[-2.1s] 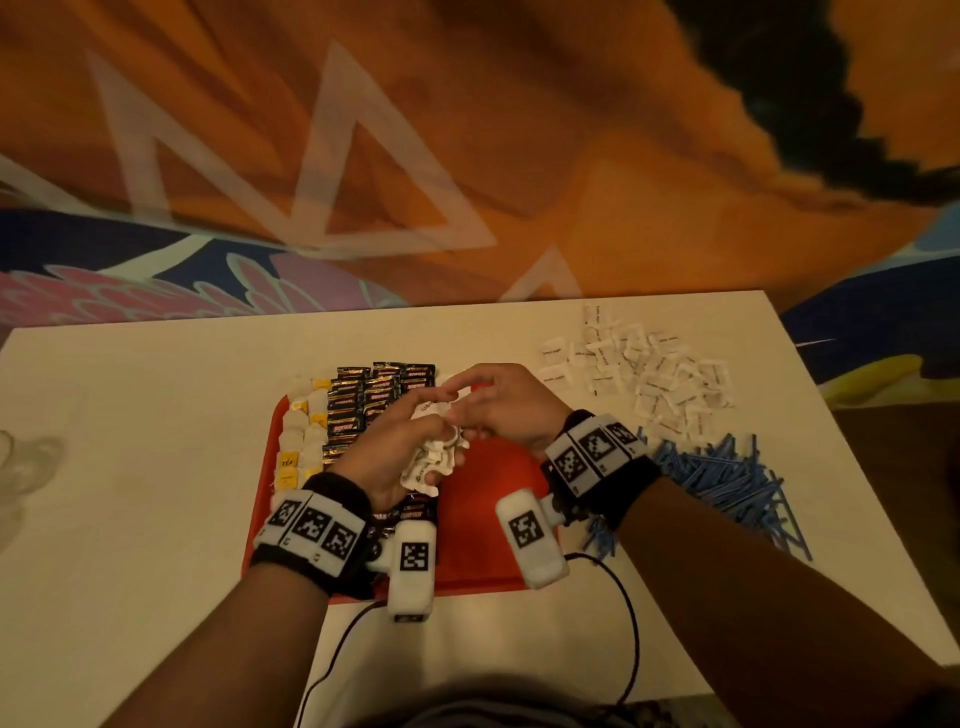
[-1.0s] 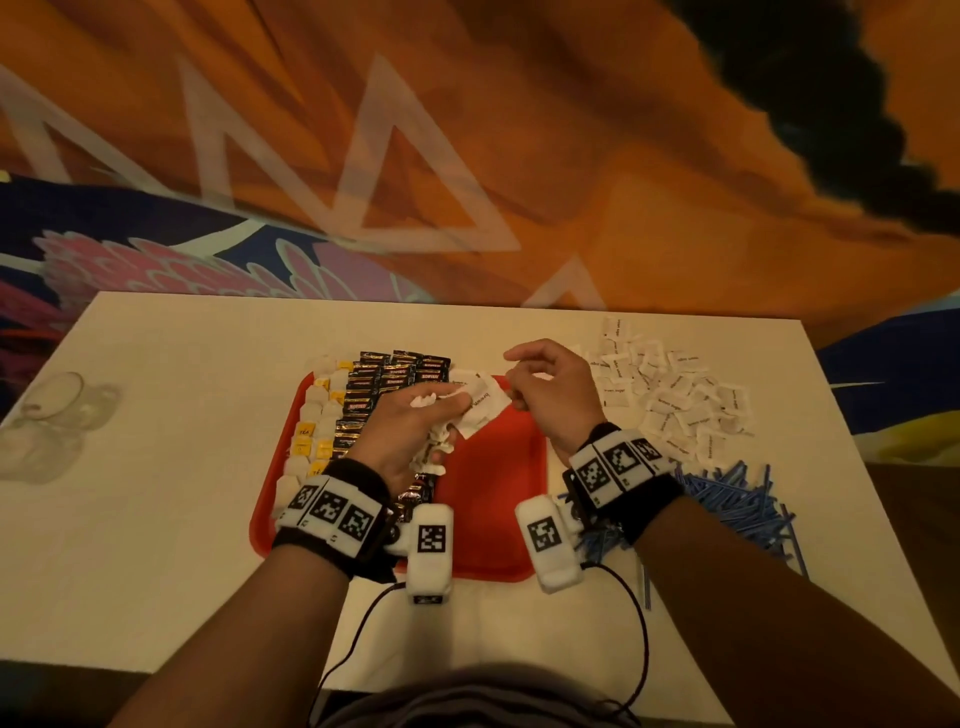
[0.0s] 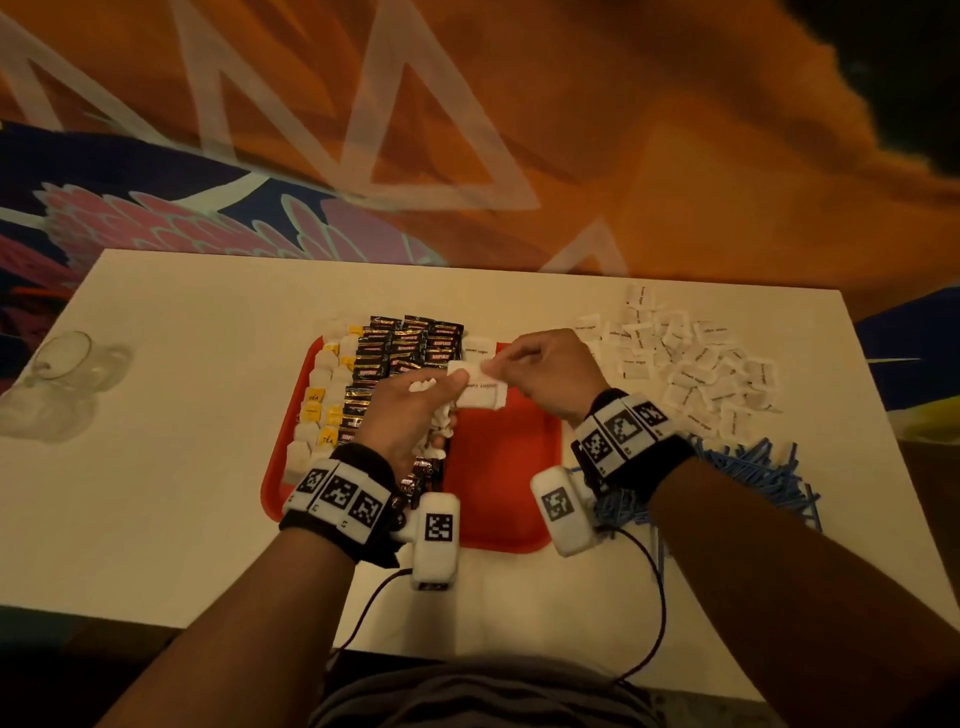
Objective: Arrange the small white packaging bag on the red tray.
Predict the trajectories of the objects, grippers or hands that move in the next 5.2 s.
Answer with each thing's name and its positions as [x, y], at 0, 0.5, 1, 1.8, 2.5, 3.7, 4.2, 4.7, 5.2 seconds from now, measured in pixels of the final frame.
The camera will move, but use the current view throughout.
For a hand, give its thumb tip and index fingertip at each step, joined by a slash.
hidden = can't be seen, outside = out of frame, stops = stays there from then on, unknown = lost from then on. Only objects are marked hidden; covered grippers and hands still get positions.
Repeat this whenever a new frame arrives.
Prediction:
bunch of small white packets: [438, 428] [406, 399] [361, 403] [368, 402] [412, 404] [417, 405] [420, 407] [414, 405] [402, 411]
small white packet: [480, 386] [451, 369] [502, 355] [508, 357] [506, 349] stops
small white packet: hidden hidden hidden hidden [427, 376] [462, 374] [453, 350] [451, 362] [493, 356]
left hand: [463, 371]/[458, 376] [425, 346]/[426, 359] [378, 362]/[384, 374] [383, 360]/[391, 375] [435, 354]/[450, 363] [448, 373]/[447, 364] [448, 352]/[446, 365] [438, 350]/[442, 364] [420, 363]/[424, 375]
right hand: [482, 359]/[490, 366] [459, 376]/[464, 381] [501, 357]/[512, 359] [508, 358]/[523, 360] [430, 380]/[434, 372] [468, 361]/[473, 358] [457, 358]/[460, 354] [468, 353]/[466, 365] [504, 360]/[508, 360]

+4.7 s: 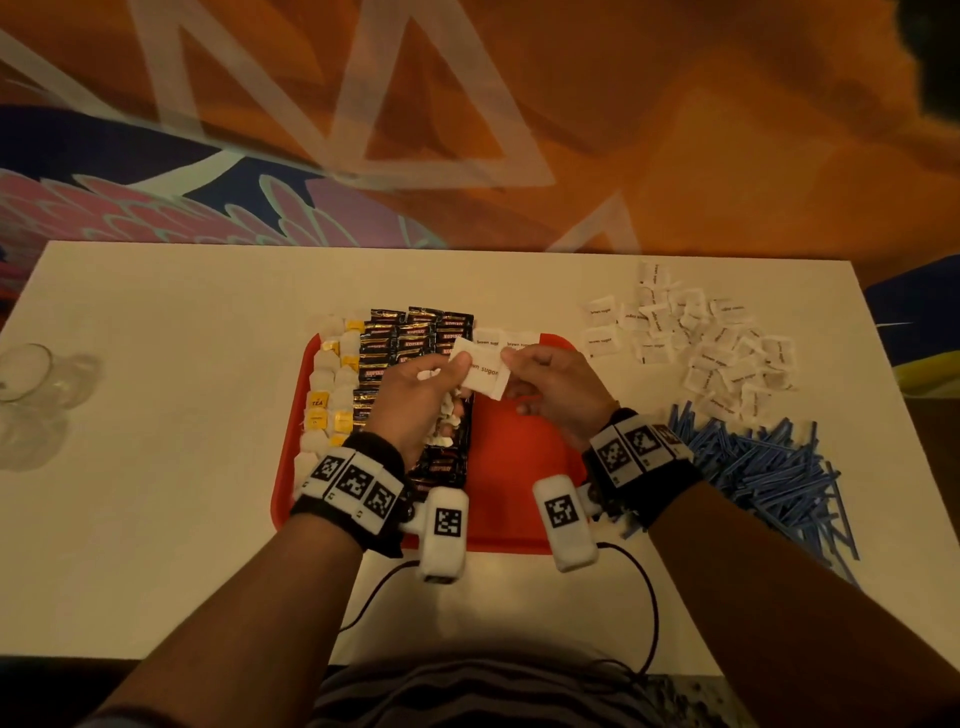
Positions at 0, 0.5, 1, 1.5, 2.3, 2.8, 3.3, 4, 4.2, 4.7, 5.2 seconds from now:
bunch of small white packets: [444, 417] [424, 419] [393, 423] [393, 425] [460, 432] [462, 417] [462, 417] [418, 420] [406, 419] [401, 417] [414, 419]
small white packet: [482, 368] [512, 351] [495, 347] stops
small white packet: hidden hidden hidden hidden [498, 376] [500, 373] [493, 378] [523, 359] [520, 355] stops
left hand: [467, 355]/[471, 370] [439, 365]/[444, 377] [409, 375]/[415, 382] [408, 381]/[412, 387] [482, 392]/[490, 379] [483, 365]/[475, 361] [480, 366]/[480, 363] [427, 364]/[431, 373] [414, 366]/[418, 373] [406, 363]/[410, 375] [395, 346]/[436, 378]
right hand: [499, 356]/[497, 369] [524, 354]/[528, 353] [506, 357]/[508, 354] [506, 354]/[522, 357] [506, 362]/[506, 364] [496, 375]/[506, 361] [502, 368]/[498, 370] [529, 358]/[538, 355] [524, 357]/[535, 353] [526, 357]/[540, 349] [508, 356]/[507, 347]

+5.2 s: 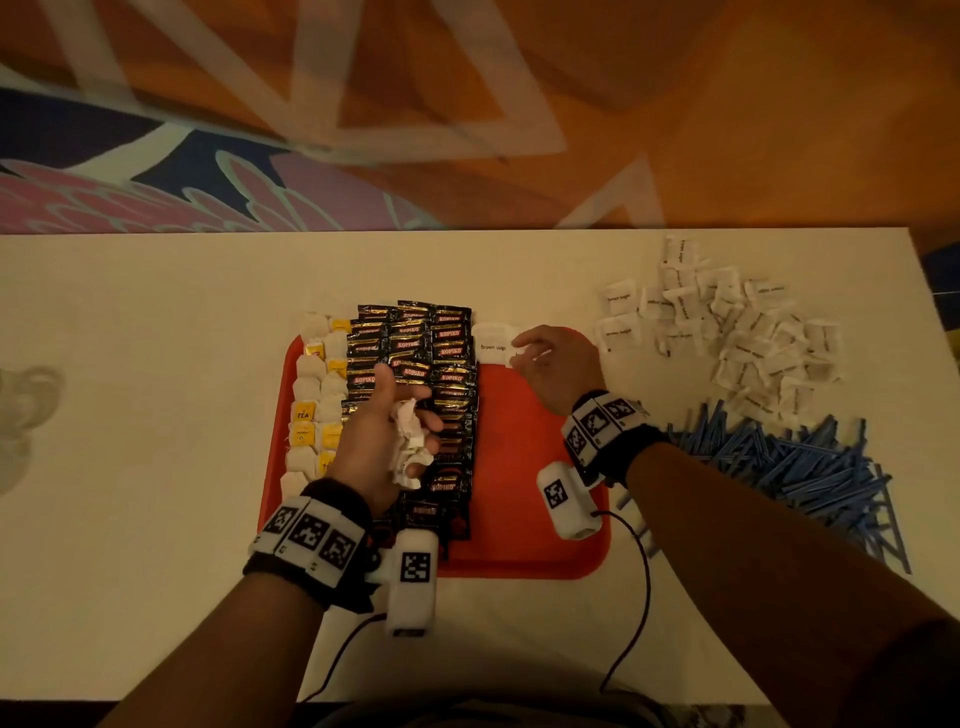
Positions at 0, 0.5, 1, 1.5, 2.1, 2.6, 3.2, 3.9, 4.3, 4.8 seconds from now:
bunch of small white packets: [408, 443] [462, 463] [466, 461] [456, 470] [456, 452] [456, 433] [441, 446] [387, 442] [391, 443] [434, 444]
small white packet: hidden [481, 417] [511, 411] [498, 428] [499, 408] [501, 402] [498, 382] [498, 352] stops
left hand: [382, 360]/[432, 392] [462, 368]/[506, 407] [490, 409]/[495, 401] [488, 402]/[490, 407] [480, 388]/[488, 389] [466, 372]/[476, 381] [458, 381]/[461, 388] [396, 388]/[402, 391] [400, 387]/[406, 391] [441, 387]/[458, 386]
right hand: [514, 358]/[513, 348] [484, 420]/[484, 412] [502, 426]/[513, 407] [508, 407]/[516, 397] [515, 396]/[514, 394] [507, 398]/[512, 388] [505, 400]/[509, 399] [506, 362]/[518, 360] [503, 364]/[519, 369] [485, 388]/[481, 380]

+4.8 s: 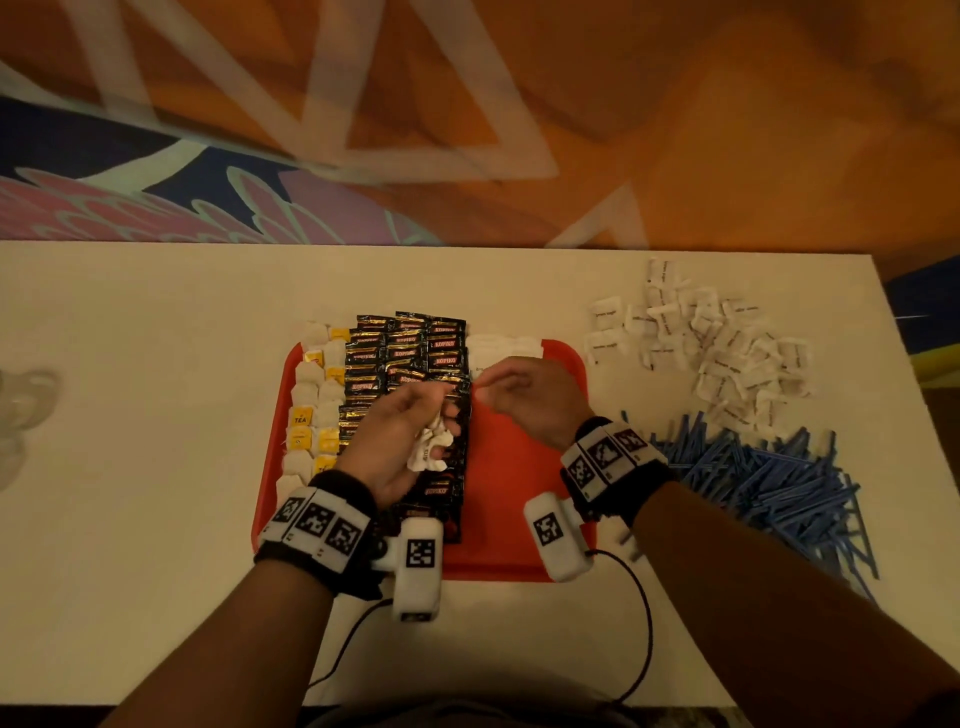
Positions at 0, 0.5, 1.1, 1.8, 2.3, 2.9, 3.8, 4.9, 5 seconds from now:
bunch of small white packets: [429, 446] [477, 477] [511, 472] [481, 456] [454, 441] [410, 454] [412, 442] [496, 458] hidden
small white packet: hidden [514, 419] [552, 417] [524, 396] [493, 399] [519, 363] stops
left hand: [437, 392]/[453, 391] [500, 409]/[516, 419] [546, 407]/[547, 408] [508, 396]/[511, 391] [471, 373]/[477, 391] [423, 389]/[432, 407] [414, 378]/[428, 396] [533, 389]/[534, 406] [537, 401]/[533, 408]
right hand: [478, 394]/[474, 386] [518, 406]/[520, 407] [570, 385]/[578, 384] [517, 401]/[524, 391] [495, 398]/[497, 400] [520, 368]/[532, 372] [515, 377]/[520, 357] [562, 401]/[561, 393] [573, 383]/[573, 374]

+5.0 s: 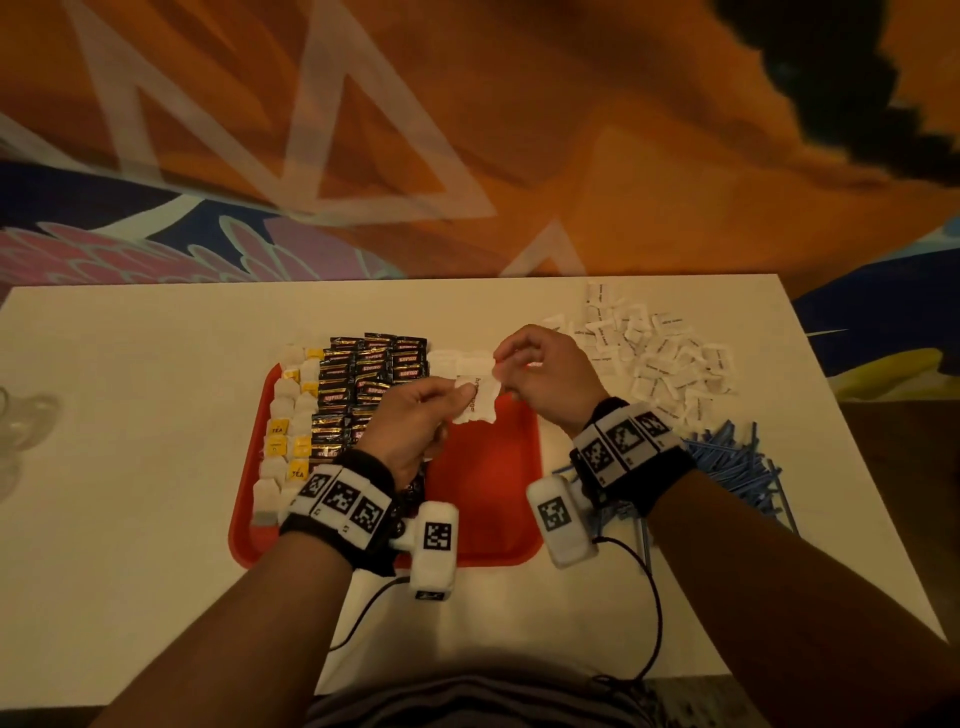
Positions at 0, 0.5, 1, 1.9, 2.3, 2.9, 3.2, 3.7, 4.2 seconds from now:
bunch of small white packets: hidden hidden hidden hidden hidden hidden [352, 435] [395, 437] [419, 429]
small white packet: [475, 396] [459, 389] [435, 383] [416, 376] [454, 374] [434, 371] stops
small white packet: hidden hidden hidden hidden hidden hidden hidden [400, 418] [444, 407]
left hand: [470, 385]/[470, 395] [453, 388]/[456, 370] [436, 383]/[443, 377] [413, 370]/[423, 380] [388, 377]/[396, 381] [347, 392]/[358, 395] [339, 378]/[371, 398] [367, 351]/[416, 387] [421, 410]/[445, 388]
right hand: [500, 369]/[497, 360] [470, 362]/[466, 376] [466, 358]/[458, 379] [434, 390]/[434, 389] [473, 387]/[479, 392] [453, 386]/[471, 388] [464, 387]/[471, 391] [395, 419]/[400, 420] [451, 398]/[450, 400]

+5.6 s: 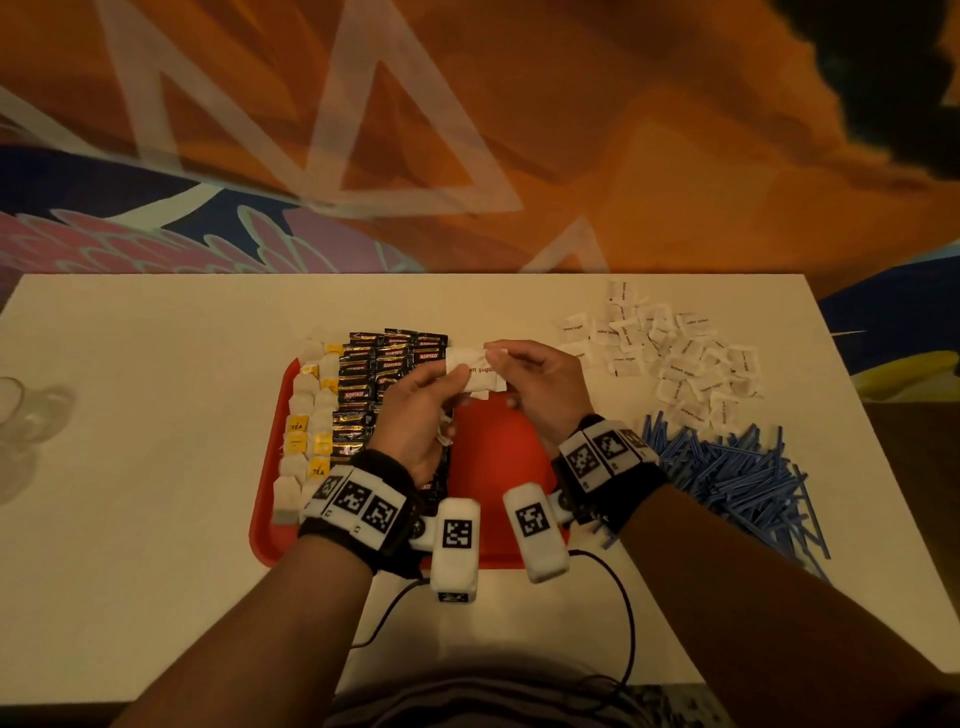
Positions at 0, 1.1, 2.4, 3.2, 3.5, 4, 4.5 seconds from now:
small white packet: [478, 372] [501, 384] [499, 368] stops
small white packet: hidden hidden [479, 427] [523, 428] [492, 438] [416, 410] [420, 418]
left hand: [464, 367]/[470, 364] [385, 398]/[398, 403] [473, 420]/[487, 364] [506, 450]/[509, 419] [479, 423]/[483, 421] [411, 422]/[410, 403] [412, 431]/[413, 412]
right hand: [491, 351]/[487, 345] [504, 382]/[515, 384] [475, 433]/[481, 419] [538, 417]/[541, 417] [509, 403]/[514, 411] [430, 411]/[436, 413] [448, 401]/[463, 412]

